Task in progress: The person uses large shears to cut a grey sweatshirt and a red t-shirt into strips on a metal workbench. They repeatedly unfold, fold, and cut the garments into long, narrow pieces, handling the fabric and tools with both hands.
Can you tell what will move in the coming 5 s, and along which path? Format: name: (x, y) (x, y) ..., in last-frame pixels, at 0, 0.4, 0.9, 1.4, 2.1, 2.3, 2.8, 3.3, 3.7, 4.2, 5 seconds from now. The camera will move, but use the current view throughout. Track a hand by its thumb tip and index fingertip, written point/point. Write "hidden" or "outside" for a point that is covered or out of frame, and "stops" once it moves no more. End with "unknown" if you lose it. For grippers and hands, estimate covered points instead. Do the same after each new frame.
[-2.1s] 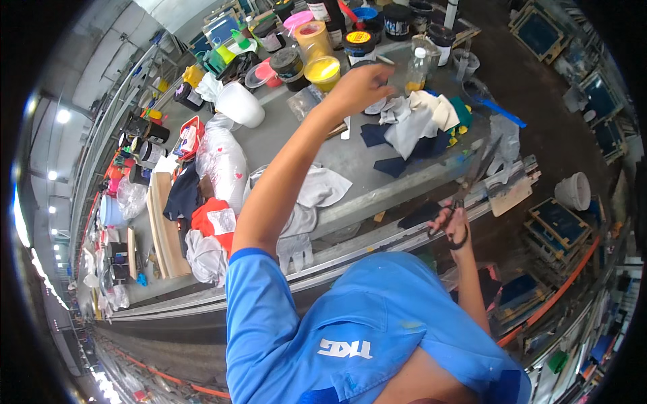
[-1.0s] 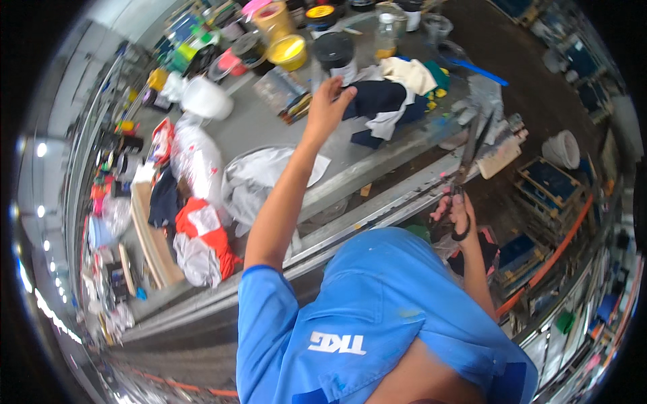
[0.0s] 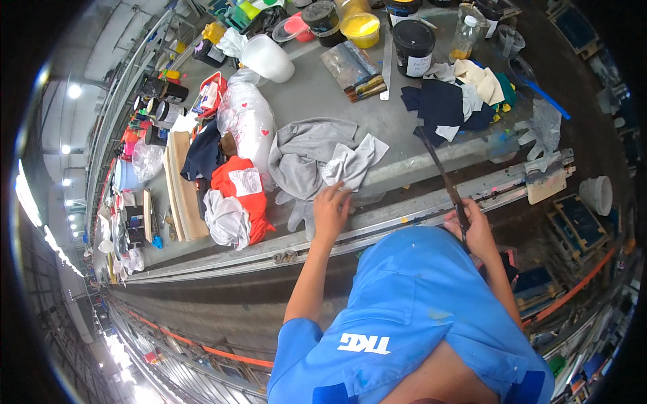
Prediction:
large black-handled shears: (451, 190) (437, 176) (421, 131) (402, 118) (398, 160) (398, 154) (395, 162) (430, 155) (397, 164) (390, 129) (502, 207)
pale grey-white cloth piece: (354, 163) (355, 161) (365, 200) (379, 195) (347, 56) (380, 88) (354, 133) (325, 122) (337, 39) (347, 58) (388, 110)
left hand: (349, 200)/(347, 190) (336, 165)/(330, 166) (358, 198)/(352, 187) (381, 179)/(393, 171) (336, 49)/(345, 65) (374, 85)/(367, 102) (368, 121)/(358, 138) (338, 110)/(342, 112) (319, 13)/(336, 12) (329, 41)/(346, 37) (387, 104)/(378, 98)
right hand: (447, 224)/(457, 205) (434, 214)/(443, 191) (412, 191)/(420, 154) (387, 191)/(394, 151) (411, 202)/(394, 182) (403, 211)/(389, 178) (395, 200)/(400, 195) (426, 191)/(418, 180) (424, 224)/(386, 198) (391, 163)/(384, 166) (481, 238)/(485, 229)

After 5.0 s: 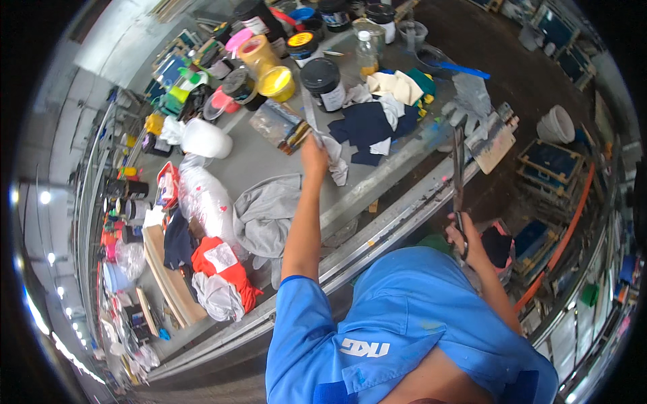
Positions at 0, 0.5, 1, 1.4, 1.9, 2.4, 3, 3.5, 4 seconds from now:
large black-handled shears: (458, 192) (483, 255) (477, 260) hidden hidden hidden hidden (517, 266) (341, 127)
pale grey-white cloth piece: (328, 147) (357, 114) stops
small white fabric offcut: (339, 172) (339, 172) (402, 119) (479, 17) hidden hidden hidden hidden hidden
grey sweatshirt fabric: (266, 215) (266, 215) (266, 215) (266, 215) (266, 215) (266, 215) (272, 213) (220, 211) (222, 230)
left hand: (324, 143)/(315, 139) (334, 144)/(324, 129) (391, 127)/(390, 119) (458, 26)/(467, 21) (430, 44)/(431, 34) (332, 233)/(328, 230) (282, 197)/(278, 198) (121, 220)/(123, 208) (131, 213)/(140, 202)
right hand: (448, 228)/(451, 219) (475, 267)/(474, 273) (470, 263)/(472, 274) (482, 240)/(476, 247) (495, 240)/(494, 251) (486, 229)/(489, 231) (481, 258)/(483, 251) (506, 270)/(499, 260) (344, 196)/(341, 162)

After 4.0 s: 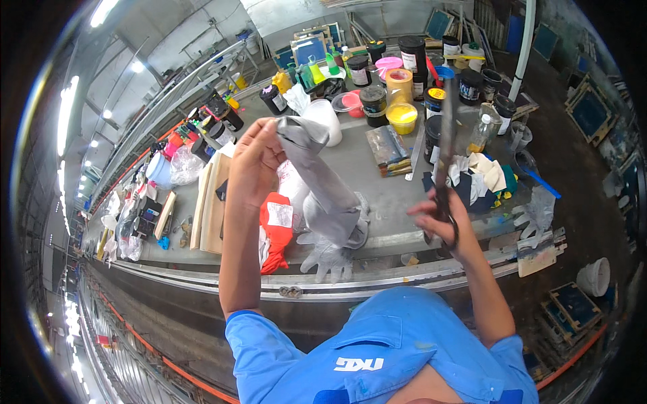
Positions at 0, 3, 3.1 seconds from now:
grey sweatshirt fabric: (326, 187) hidden (328, 128)

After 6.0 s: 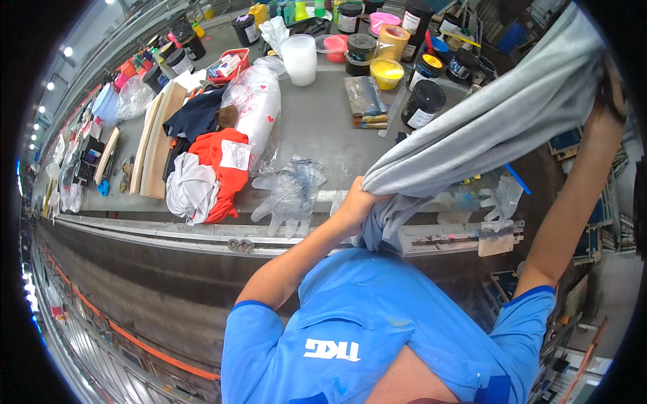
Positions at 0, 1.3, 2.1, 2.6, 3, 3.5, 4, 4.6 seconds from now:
large black-handled shears: (613, 96) (439, 198) (386, 111) (360, 80) (443, 96) (473, 90) outside (139, 239)
grey sweatshirt fabric: (465, 141) (359, 226) stops
red t-shirt fabric: (222, 165) (221, 153) (209, 57) (276, 74) (311, 140) (292, 161) (190, 388) outside
white paper label: (235, 155) (235, 155) (237, 52) outside (283, 51) hidden hidden hidden
left hand: (393, 189)/(396, 174) (244, 171)/(229, 164) unknown
right hand: (602, 70)/(600, 62) (441, 234)/(456, 219) (369, 168)/(386, 131) (344, 89)/(365, 62) (431, 85)/(434, 59) (442, 33)/outside (522, 24)/outside (195, 306)/(163, 244)

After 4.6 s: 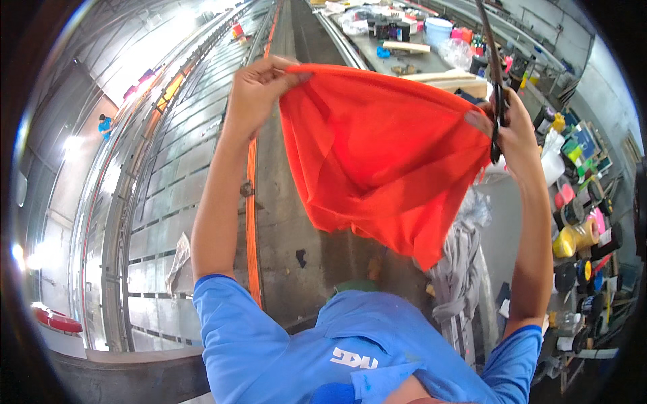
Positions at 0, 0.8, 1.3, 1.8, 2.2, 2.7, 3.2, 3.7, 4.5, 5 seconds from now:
large black-handled shears: (496, 86) (440, 43) (522, 52) (581, 72) (611, 90) (527, 191) (427, 250) (448, 234) (406, 223) (417, 236)
red t-shirt fabric: (382, 157) (337, 117) (398, 123) (399, 125) (388, 105) (340, 147) (356, 187) (354, 190) (349, 221) (352, 221)
white paper label: hidden hidden hidden hidden hidden hidden (385, 216) (383, 230) (378, 254) (373, 266)
left hand: (301, 76)/(301, 66) (273, 111)/(273, 87) (275, 141)/(275, 123) (237, 79)/(243, 72) (233, 69)/(234, 68) (353, 178)/(370, 181) (356, 168)/(359, 166) (357, 190)/(359, 174) (351, 230)/(365, 229) (357, 220)/(372, 226)
right hand: (469, 114)/(484, 98) (417, 5)/(431, 4) unknown

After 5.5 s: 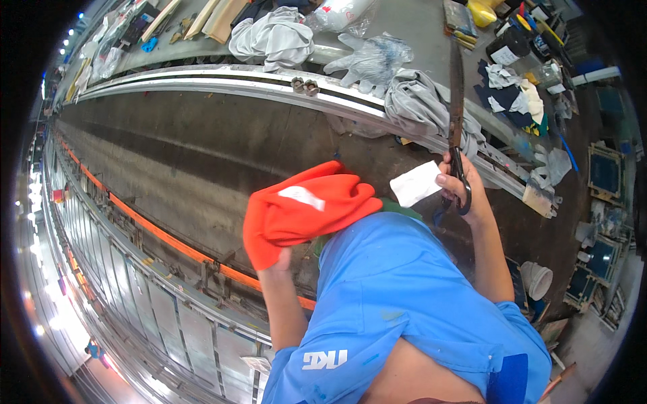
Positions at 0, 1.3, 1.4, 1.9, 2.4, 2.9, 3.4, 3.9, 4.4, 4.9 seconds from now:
large black-handled shears: (456, 131) (539, 195) (536, 196) (536, 171) (533, 198) (540, 220) (540, 319) (525, 301) hidden hidden
red t-shirt fabric: (303, 210) (437, 94) (454, 98) stops
white paper label: (416, 184) (512, 203) (511, 196) (504, 182) (511, 201) (530, 222) (576, 250) (574, 165) (553, 125) (552, 114)
left hand: (263, 208)/(272, 194) (429, 104)/(431, 98) (460, 128)/(465, 118) (498, 176)/(500, 172) (503, 201)/(514, 190) (525, 227)/(533, 220) (578, 251)/(579, 243) (573, 169)/(578, 160) (554, 127)/(553, 122) (554, 123)/(552, 109)
right hand: (438, 178)/(444, 161) (518, 213)/(526, 206) (517, 208)/(526, 202) (512, 188)/(525, 186) (511, 212)/(524, 209) (529, 228)/(526, 225) (538, 310)/(538, 312) (520, 299)/(520, 301) (512, 296)/(511, 296) (534, 273)/(532, 273)

